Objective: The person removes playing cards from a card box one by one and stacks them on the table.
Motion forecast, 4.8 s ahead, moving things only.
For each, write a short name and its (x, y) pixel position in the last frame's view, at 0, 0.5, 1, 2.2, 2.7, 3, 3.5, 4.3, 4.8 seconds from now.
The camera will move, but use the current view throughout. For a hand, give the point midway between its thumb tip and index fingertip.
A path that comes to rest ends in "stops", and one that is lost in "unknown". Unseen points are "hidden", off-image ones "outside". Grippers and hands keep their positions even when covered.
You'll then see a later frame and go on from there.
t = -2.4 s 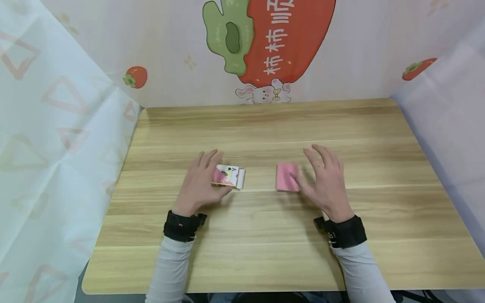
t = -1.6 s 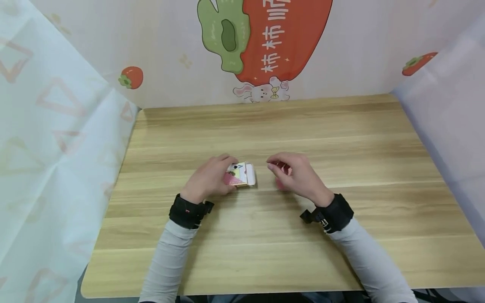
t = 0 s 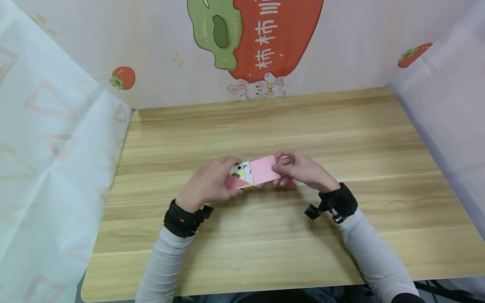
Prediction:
pink-backed playing card: (264, 170) (283, 162) (285, 169) (283, 177) (283, 177) (283, 177) (283, 177) (283, 177) hidden
pink-backed playing card: hidden hidden hidden hidden hidden hidden (264, 174) (279, 164) (286, 170)
left hand: (237, 179) (233, 176) (232, 175) (238, 178) (246, 180) (247, 181) (246, 179) (236, 173) (236, 174)
right hand: (270, 168) (287, 152) (287, 158) (274, 159) (259, 177) (259, 177) (263, 174) (285, 156) (284, 159)

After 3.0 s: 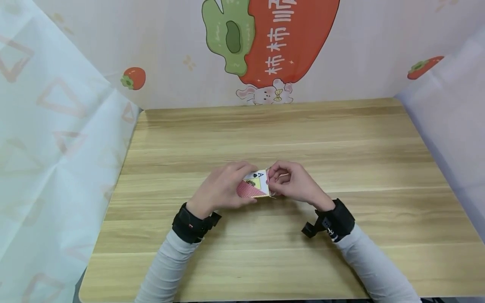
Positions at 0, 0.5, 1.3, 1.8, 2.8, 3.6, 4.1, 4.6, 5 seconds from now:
playing card box: (253, 184) (252, 182) (243, 175) (243, 176) (243, 177) (252, 182) (254, 185) (251, 185) (244, 179)
pink-backed playing card: hidden (270, 180) (285, 171) (292, 177) (291, 180) hidden hidden hidden (291, 187)
pink-backed playing card: hidden hidden hidden hidden hidden hidden hidden (271, 181) (276, 171)
left hand: (253, 187) (252, 185) (242, 178) (242, 178) (242, 179) (251, 184) (253, 188) (250, 187) (243, 181)
right hand: (265, 183) (270, 180) (292, 163) (291, 166) (290, 168) (265, 182) (267, 187) (270, 184) (285, 169)

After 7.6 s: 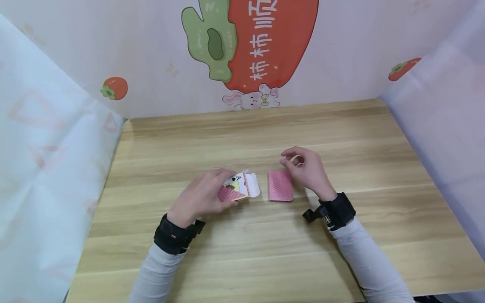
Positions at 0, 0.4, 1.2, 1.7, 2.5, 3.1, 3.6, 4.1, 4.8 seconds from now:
playing card box: (234, 187) (237, 188) (240, 191) (236, 188) (232, 185) (233, 184) (232, 185) (234, 186) (242, 194)
pink-backed playing card: hidden hidden hidden (259, 189) (285, 181) (282, 186) (282, 187) (286, 195) (286, 195)
left hand: (232, 191) (236, 191) (240, 193) (236, 191) (230, 186) (230, 187) (229, 186) (231, 188) (241, 195)
right hand: (278, 161) (255, 181) (252, 191) (258, 187) (283, 165) (282, 174) (282, 175) (278, 171) (254, 193)

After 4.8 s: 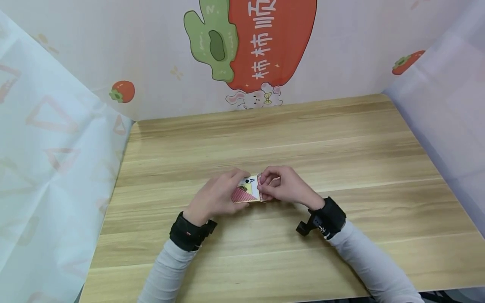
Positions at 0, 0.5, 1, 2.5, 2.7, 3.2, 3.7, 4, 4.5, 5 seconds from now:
playing card box: (246, 190) (247, 191) (241, 186) (238, 184) (238, 184) (238, 185) (239, 185) (239, 185) (242, 186) (246, 190)
pink-backed playing card: hidden (262, 189) (263, 182) (283, 182) stops
left hand: (245, 192) (245, 193) (240, 189) (234, 186) (234, 186) (235, 186) (235, 187) (236, 188) (238, 189) (244, 193)
right hand: (258, 189) (259, 191) (269, 181) (284, 171) (284, 171) (285, 173) (275, 182) (275, 185) (265, 178) (257, 190)

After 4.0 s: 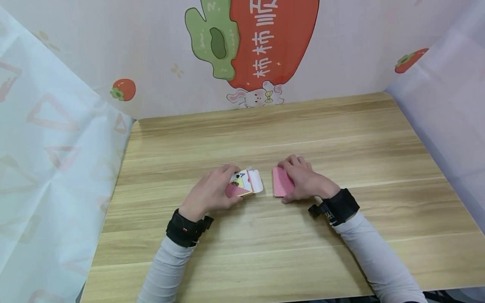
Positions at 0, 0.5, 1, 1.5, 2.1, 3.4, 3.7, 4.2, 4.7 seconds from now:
pink-backed playing card: hidden hidden hidden (261, 185) (265, 173) (285, 180) (285, 181) (285, 181) (286, 186)
left hand: (237, 186) (239, 188) (246, 192) (243, 191) (236, 186) (235, 186) (235, 187) (236, 187) (242, 190)
right hand: (276, 183) (266, 177) (258, 188) (258, 186) (274, 168) (286, 168) (286, 169) (286, 170) (269, 176)

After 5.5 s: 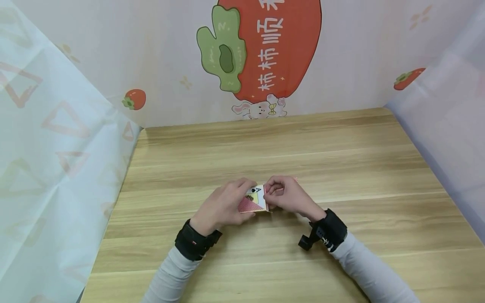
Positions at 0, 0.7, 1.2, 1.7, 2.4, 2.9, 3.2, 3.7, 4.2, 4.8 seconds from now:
playing card box: (252, 199) (246, 194) (239, 189) (239, 189) (239, 189) (239, 189) (239, 190) (243, 192) (251, 197) (251, 198)
pink-backed playing card: hidden (267, 190) (274, 184) (287, 186) (288, 190) (288, 190) (288, 191) (286, 196) (286, 196) hidden
left hand: (252, 202) (247, 196) (236, 191) (236, 191) (236, 191) (235, 191) (236, 191) (241, 194) (251, 199) (252, 200)
right hand: (261, 197) (267, 189) (281, 177) (290, 175) (290, 179) (291, 180) (290, 180) (282, 177) (265, 192) (264, 196)

